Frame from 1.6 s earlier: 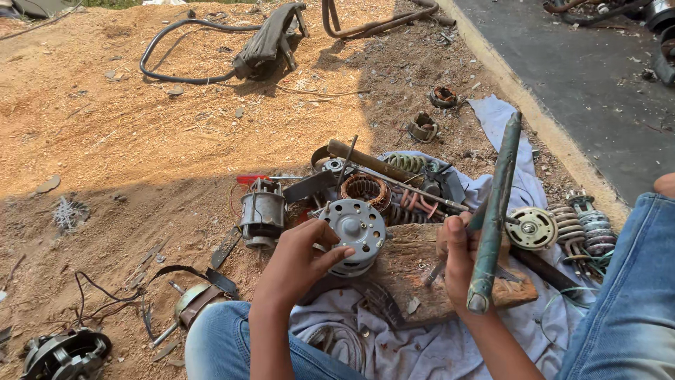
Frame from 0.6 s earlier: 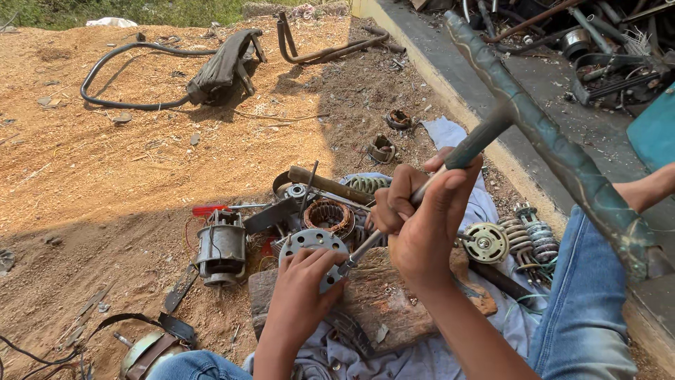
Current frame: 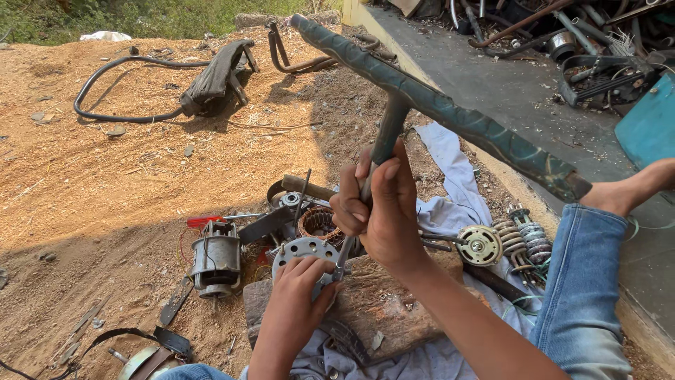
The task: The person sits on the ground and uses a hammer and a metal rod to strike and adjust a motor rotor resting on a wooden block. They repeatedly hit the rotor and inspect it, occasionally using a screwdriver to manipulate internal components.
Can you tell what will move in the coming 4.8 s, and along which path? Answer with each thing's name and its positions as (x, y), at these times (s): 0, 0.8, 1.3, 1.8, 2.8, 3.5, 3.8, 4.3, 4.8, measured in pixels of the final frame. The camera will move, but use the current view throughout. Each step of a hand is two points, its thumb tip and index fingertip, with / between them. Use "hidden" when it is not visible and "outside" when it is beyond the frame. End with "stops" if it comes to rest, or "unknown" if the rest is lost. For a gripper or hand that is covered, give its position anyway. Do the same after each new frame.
T-handle socket wrench with green grip: (384, 146) (377, 164) (373, 163) (349, 152) (372, 152) (355, 167) (379, 156) (363, 181) (358, 153)
left hand: (337, 288)/(331, 270) (346, 279)/(340, 259) (356, 274)/(334, 265) (343, 273)/(336, 267) (350, 282)/(286, 257) (343, 286)/(293, 254) (332, 293)/(309, 255) (344, 277)/(331, 270) (348, 274)/(333, 271)
right hand: (394, 166)/(360, 174) (385, 184)/(357, 177) (376, 171)/(365, 149) (361, 151)/(335, 139) (364, 118)/(376, 152) (352, 132)/(358, 130) (404, 122)/(391, 124) (405, 133)/(379, 141) (361, 176)/(368, 160)

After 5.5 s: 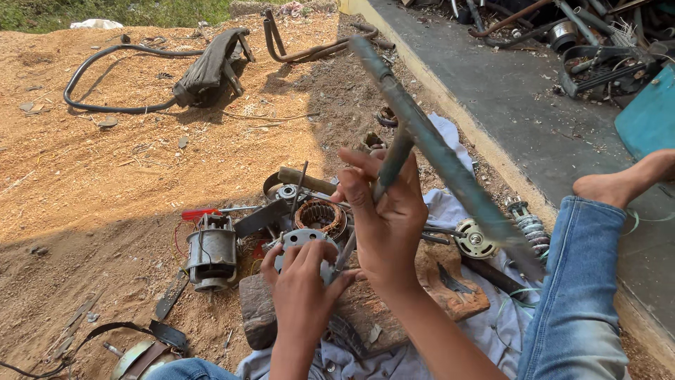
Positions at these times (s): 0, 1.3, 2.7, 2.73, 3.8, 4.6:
T-handle socket wrench with green grip: (392, 167) (378, 151) (393, 182) (403, 181) (390, 160) (363, 140)
left hand: (352, 277)/(330, 255) (355, 273)/(336, 244) (361, 275)/(337, 248) (362, 272)/(338, 250) (344, 275)/(334, 261) (341, 292)/(336, 241)
right hand: (346, 180)/(351, 148) (324, 203)/(338, 167) (328, 224)/(333, 203) (329, 223)/(334, 204) (383, 212)/(364, 201) (366, 190)/(345, 210)

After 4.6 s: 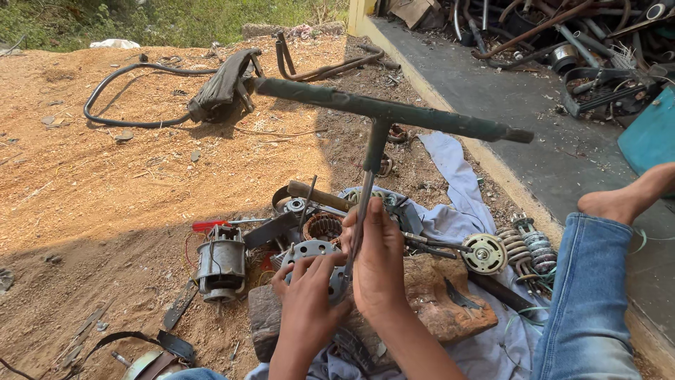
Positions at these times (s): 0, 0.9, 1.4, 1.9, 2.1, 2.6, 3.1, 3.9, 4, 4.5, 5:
T-handle socket wrench with green grip: (373, 156) (418, 242) (409, 235) (406, 246) (406, 242) (386, 99) (365, 97) (330, 131) (315, 124) (323, 118) (338, 102)
round grey motor with perforated end cap: (314, 269) (318, 276) (319, 274) (319, 273) (319, 276) (321, 284) (323, 285) (322, 281) stops
left hand: (349, 305)/(344, 254) (354, 308)/(329, 286) (360, 307)/(332, 278) (360, 299)/(330, 276) (339, 278)/(323, 267) (290, 253)/(304, 240) (288, 257)/(303, 248) (310, 250)/(304, 241) (323, 258)/(300, 241) (333, 273)/(311, 248) (311, 257)/(306, 236)
right hand: (375, 204)/(355, 223) (443, 240)/(402, 258) (441, 251)/(402, 256) (428, 250)/(399, 260) (426, 257)/(397, 258) (378, 139)/(343, 160) (356, 140)/(325, 162) (349, 44)/(339, 64) (299, 46)/(314, 69) (322, 132)/(308, 109) (349, 51)/(313, 80)

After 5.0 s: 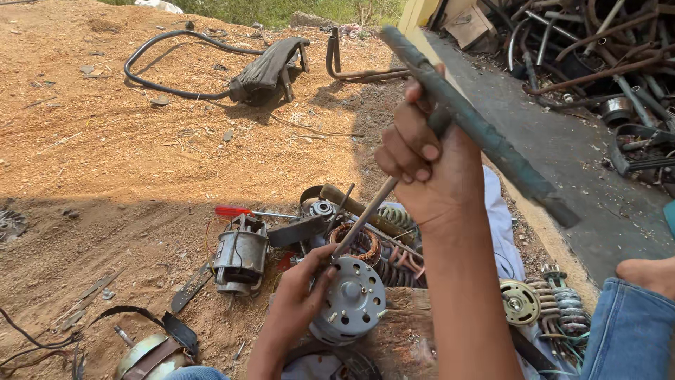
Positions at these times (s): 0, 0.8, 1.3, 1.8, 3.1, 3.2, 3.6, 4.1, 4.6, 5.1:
T-handle socket wrench with green grip: (435, 127) (392, 152) (393, 160) (379, 127) (364, 130) (367, 124) (389, 122) (403, 141) (546, 103) (528, 297)
left hand: (339, 272)/(338, 249) (352, 258)/(340, 235) (348, 259)/(341, 242) (345, 242)/(340, 225) (332, 158)/(347, 158) (335, 183)/(338, 170) (341, 258)/(327, 212) (324, 258)/(326, 244) (313, 274)/(316, 255) (339, 281)/(311, 256)
right hand: (462, 74)/(414, 97) (392, 166)/(395, 140) (374, 175)/(393, 155) (365, 175)/(361, 148) (370, 163)/(349, 141) (373, 141)/(369, 125) (426, 144)/(366, 138) (348, 191)/(352, 177) (477, 159)/(409, 152) (484, 285)/(455, 298)

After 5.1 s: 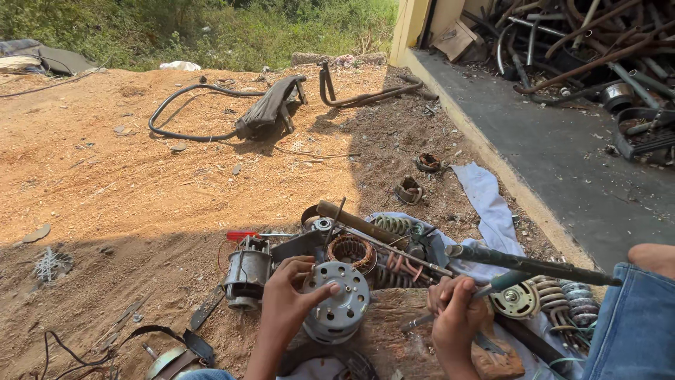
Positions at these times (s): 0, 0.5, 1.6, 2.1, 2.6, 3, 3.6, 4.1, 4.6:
T-handle socket wrench with green grip: (504, 282) (459, 278) (486, 262) (450, 260) (477, 258) (431, 221) (431, 245) stops
left hand: (334, 287)/(310, 267) (325, 284)/(304, 266) (304, 269)/(301, 263) (275, 256)/(293, 262) (285, 262)/(291, 261) (306, 276)/(308, 267) (316, 305)/(302, 280) (359, 321)/(313, 263) (337, 344)/(337, 264)
right hand: (469, 277)/(447, 295) (434, 279)/(424, 299) (455, 268)/(438, 293) (428, 269)/(419, 291) (448, 266)/(434, 291) (414, 257)/(436, 255) (358, 308)/(367, 304) (335, 331)/(370, 272) (407, 301)/(427, 318)

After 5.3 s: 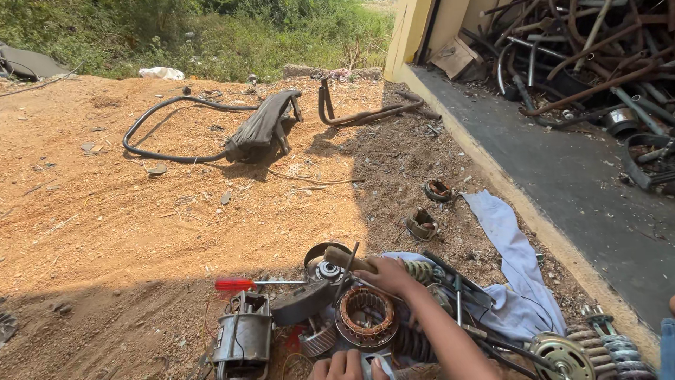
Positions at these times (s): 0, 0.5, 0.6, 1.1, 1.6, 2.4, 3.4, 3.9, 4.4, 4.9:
round grey motor with perforated end cap: (371, 367) (366, 370) (370, 374) outside (368, 373) outside outside outside stops
hammer with wooden handle: (380, 272) (474, 288) (446, 308) (461, 313) (542, 286) (512, 378) outside stops
left hand: (372, 360)/(356, 360) (368, 351)/(348, 350) (367, 350)/(347, 350) (373, 349)/(359, 354) (382, 344)/(362, 341) (378, 358)/(357, 355) (323, 371)/(306, 368) outside outside outside
right hand: (349, 275)/(367, 270) (500, 326)/(481, 291) outside/(487, 348) (423, 308)/(447, 327) (540, 305)/(532, 295) outside/(513, 364) outside/(345, 340) outside/(347, 343) outside/(344, 342) outside/(343, 337)

